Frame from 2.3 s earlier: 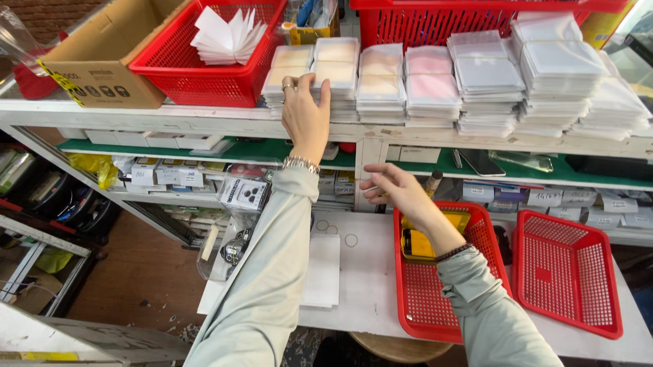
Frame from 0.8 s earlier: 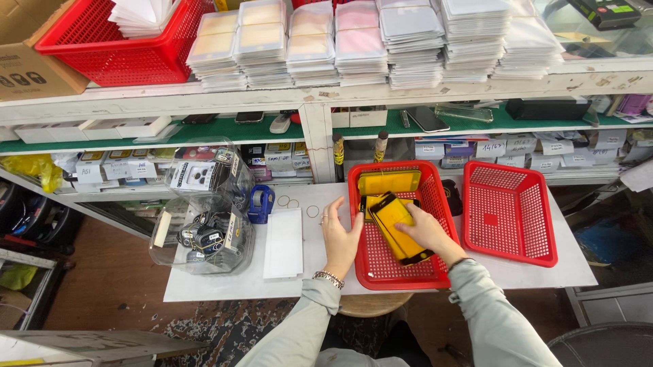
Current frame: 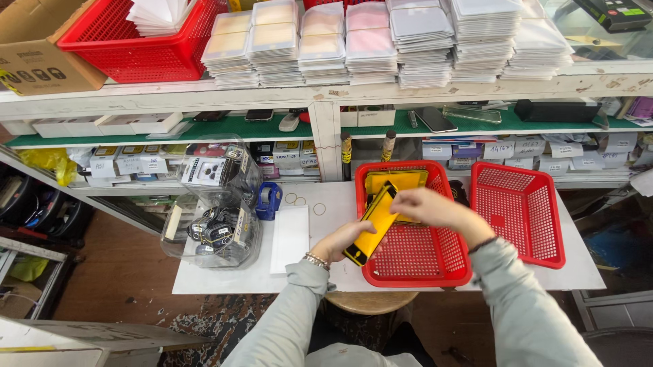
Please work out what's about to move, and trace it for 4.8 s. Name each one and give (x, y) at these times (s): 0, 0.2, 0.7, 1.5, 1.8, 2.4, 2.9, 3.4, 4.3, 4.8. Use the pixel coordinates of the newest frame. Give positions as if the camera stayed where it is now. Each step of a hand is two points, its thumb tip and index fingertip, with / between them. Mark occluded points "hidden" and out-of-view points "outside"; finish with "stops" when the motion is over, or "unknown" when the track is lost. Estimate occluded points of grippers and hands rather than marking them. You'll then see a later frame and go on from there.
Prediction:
stack of yellow screen protectors: (371, 223) (347, 229) (330, 206) (370, 240) (379, 252) stops
yellow screen protector: hidden hidden hidden (394, 246) (405, 228) (399, 176) (366, 225) (415, 239) stops
translucent white sleeve: hidden hidden hidden (293, 238) (301, 222) (348, 226) (366, 224) (415, 239) stops
translucent white sleeve: hidden hidden hidden hidden hidden hidden hidden (293, 232) (319, 227) (353, 228)
left hand: (375, 231)/(385, 236) (342, 228)/(361, 233) (352, 216)/(346, 196) (290, 231)/(272, 223) (300, 203)/(293, 194) (350, 207)/(355, 207) (368, 188)/(373, 193) (306, 223)/(274, 211) (321, 195)/(320, 192) (358, 201)/(361, 199)
right hand: (397, 211)/(395, 213) (400, 170)/(395, 171) (351, 200)/(345, 200) (380, 231)/(411, 219) (401, 208)/(416, 197) (416, 174)/(421, 161) (383, 198)/(381, 182) (420, 206)/(415, 186) (416, 169)/(422, 152) (423, 167)/(428, 152)

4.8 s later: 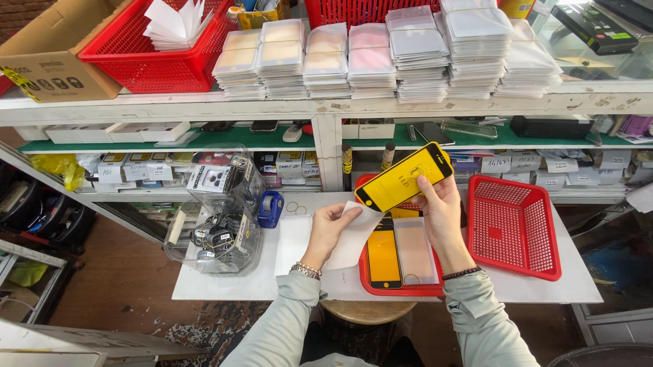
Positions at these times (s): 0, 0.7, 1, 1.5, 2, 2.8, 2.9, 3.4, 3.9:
yellow screen protector: (405, 177) (382, 238) (421, 247) (419, 253) (419, 253) (419, 253) (419, 253) hidden hidden
yellow screen protector: hidden hidden hidden (388, 239) (395, 158) (387, 193) (383, 208) (420, 244) (420, 251)
translucent white sleeve: (352, 236) (382, 238) (421, 247) (419, 253) (419, 253) (419, 253) (419, 253) hidden hidden
translucent white sleeve: hidden hidden hidden (294, 239) (338, 218) (369, 240) (372, 237) (420, 244) (420, 251)
left hand: (358, 211)/(361, 209) (377, 195)/(381, 200) (311, 228)/(286, 218) (296, 231)/(285, 232) (341, 206)/(346, 207) (372, 222)/(377, 224) (375, 217)/(382, 219) (310, 215)/(285, 204) (297, 222)/(288, 218)
right hand: (421, 178)/(426, 164) (396, 210)/(390, 194) (422, 218)/(417, 200) (387, 230)/(406, 217) (417, 160)/(420, 147) (409, 173)/(415, 151) (404, 179)/(404, 163) (427, 222)/(422, 202) (386, 247)/(411, 228)

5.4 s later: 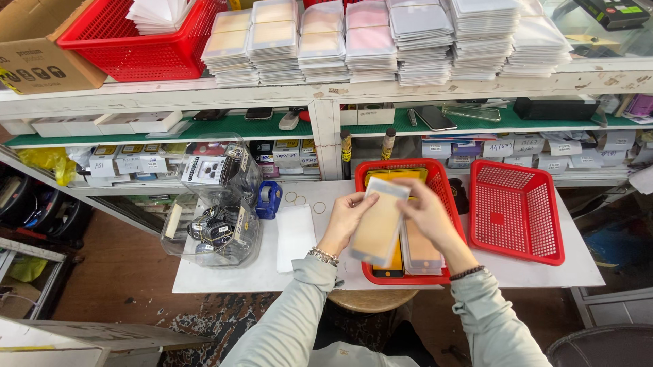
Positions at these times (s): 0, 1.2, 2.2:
yellow screen protector: (379, 223) (421, 241) (421, 241)
yellow screen protector: hidden (399, 161) (384, 188)
translucent white sleeve: (379, 222) (421, 241) (421, 241)
translucent white sleeve: (296, 236) (339, 230) (357, 229)
left hand: (374, 196)/(379, 196) (345, 212)/(334, 182) (361, 211)/(346, 176)
right hand: (399, 204)/(395, 185) (430, 153)/(443, 141) (402, 168)/(405, 148)

